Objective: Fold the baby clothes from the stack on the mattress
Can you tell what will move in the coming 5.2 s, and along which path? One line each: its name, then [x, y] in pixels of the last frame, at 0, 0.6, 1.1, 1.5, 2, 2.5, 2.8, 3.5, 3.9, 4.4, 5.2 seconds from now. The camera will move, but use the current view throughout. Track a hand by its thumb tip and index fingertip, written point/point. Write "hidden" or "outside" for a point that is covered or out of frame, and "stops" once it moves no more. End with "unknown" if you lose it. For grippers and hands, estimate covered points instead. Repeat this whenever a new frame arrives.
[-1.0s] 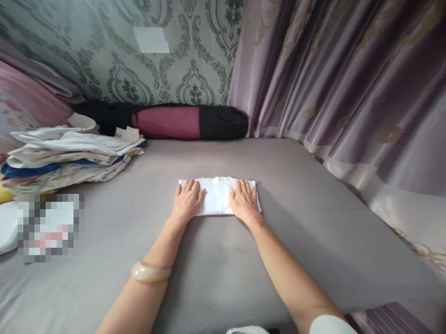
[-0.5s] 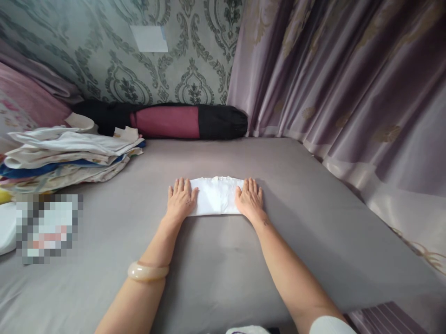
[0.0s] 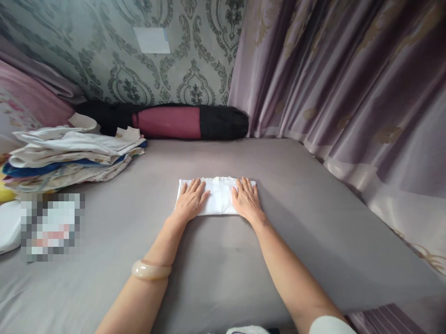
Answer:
folded white baby garment: [217, 197] [217, 197] [217, 197] [217, 197] [217, 197] [217, 197] [217, 197] [217, 197] [218, 196] [218, 197] [217, 182]
left hand: [208, 192]/[204, 182] [214, 191]/[213, 182] [215, 192]/[215, 183] [215, 195]/[216, 186] [213, 199]/[212, 188] [208, 184]/[207, 179] [206, 184]/[206, 180] [197, 184]/[198, 181] [193, 185]/[198, 181] [193, 185]/[191, 184] [183, 180]/[191, 178]
right hand: [233, 189]/[237, 180] [226, 190]/[227, 181] [225, 191]/[224, 182] [219, 196]/[217, 184] [217, 200]/[215, 187] [230, 187]/[229, 178] [230, 188]/[229, 179] [240, 184]/[238, 182] [240, 184]/[236, 177] [248, 186]/[244, 185] [250, 184]/[238, 182]

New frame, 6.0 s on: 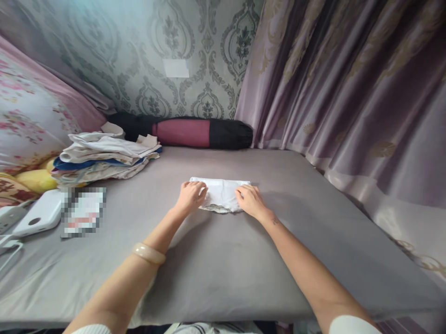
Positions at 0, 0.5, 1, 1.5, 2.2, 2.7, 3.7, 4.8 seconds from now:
left hand: [205, 190]/[206, 190] [221, 191]/[222, 182] [222, 189]/[220, 183] [213, 187]/[208, 181] [202, 185]/[198, 178] [203, 186]/[198, 179] [215, 188]/[212, 181] [195, 191]/[197, 184]
right hand: [237, 193]/[234, 194] [225, 192]/[222, 182] [226, 190]/[224, 182] [233, 189]/[237, 182] [242, 189]/[245, 181] [241, 189]/[244, 182] [227, 189]/[230, 181] [213, 187]/[216, 180]

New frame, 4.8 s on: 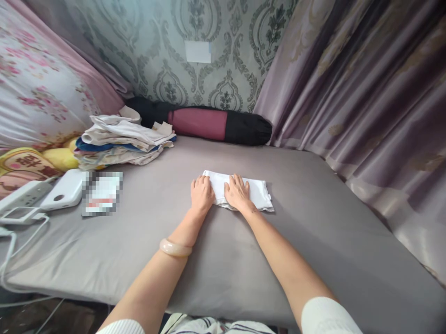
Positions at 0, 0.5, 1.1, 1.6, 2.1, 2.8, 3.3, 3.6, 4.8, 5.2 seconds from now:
left hand: [208, 185]/[211, 178] [202, 181]/[206, 176] [197, 179]/[201, 175] [194, 177]/[198, 173] [193, 177]/[196, 173] [190, 177]/[193, 172] [209, 186]/[215, 181] [210, 185]/[216, 182] [225, 190]/[226, 184] [225, 190]/[226, 184]
right hand: [227, 183]/[229, 176] [226, 184]/[228, 177] [213, 184]/[219, 175] [210, 180]/[213, 173] [205, 181]/[211, 172] [199, 180]/[202, 172] [218, 181]/[219, 172] [218, 182]/[219, 174] [232, 183]/[235, 176] [240, 185]/[244, 178]

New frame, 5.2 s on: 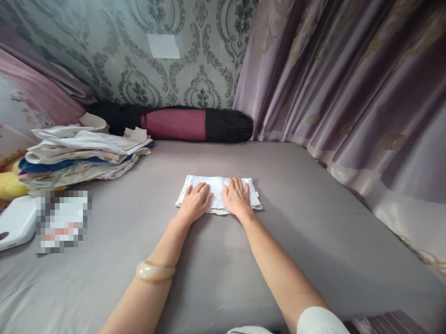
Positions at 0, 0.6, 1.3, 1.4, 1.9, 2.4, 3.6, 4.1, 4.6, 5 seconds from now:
folded white baby garment: [219, 194] [219, 194] [219, 194] [219, 194] [219, 194] [222, 196] [218, 196] [253, 193] [310, 193] [320, 195]
right hand: [225, 186]/[230, 178] [229, 184]/[234, 177] [234, 184]/[240, 178] [237, 183]/[244, 177] [239, 185]/[247, 178] [252, 185]/[250, 184] [251, 194]/[250, 192] [284, 191]/[282, 192] [344, 187]/[338, 187] [336, 190]/[351, 185]

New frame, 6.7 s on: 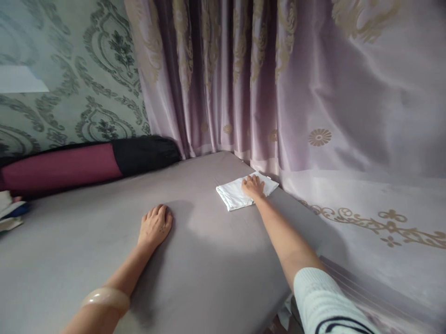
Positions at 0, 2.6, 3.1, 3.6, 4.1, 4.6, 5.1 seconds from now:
cream long-sleeved baby shirt: hidden outside outside outside [60, 225] [96, 223] [73, 244]
left hand: [169, 213]/[169, 208] outside outside outside [50, 207]/[66, 201] [80, 201]/[92, 198] [60, 188]/[70, 199]
right hand: [246, 180]/[248, 178] [192, 210]/[198, 202] [191, 210]/[197, 202] [190, 211]/[196, 203] [181, 207]/[183, 201] [131, 203]/[126, 191] [90, 211]/[91, 206]

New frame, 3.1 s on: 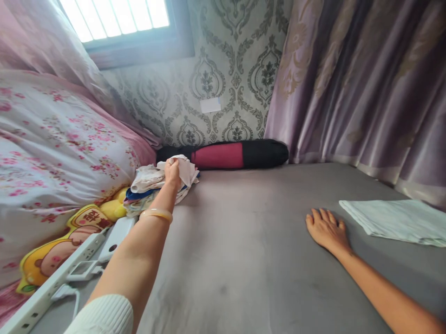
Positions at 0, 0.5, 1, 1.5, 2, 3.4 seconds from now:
cream long-sleeved baby shirt: [181, 170] [212, 181] [242, 190] [263, 197] [273, 204] [285, 211]
left hand: [180, 159]/[177, 160] [201, 167]/[202, 170] [233, 178]/[235, 177] [253, 179]/[254, 179] [262, 168]/[257, 176] [247, 199]/[241, 204]
right hand: [310, 218]/[312, 212] [310, 218]/[313, 213] [303, 211]/[300, 206] [278, 190]/[273, 180] [280, 187]/[272, 184] [309, 177]/[301, 174]

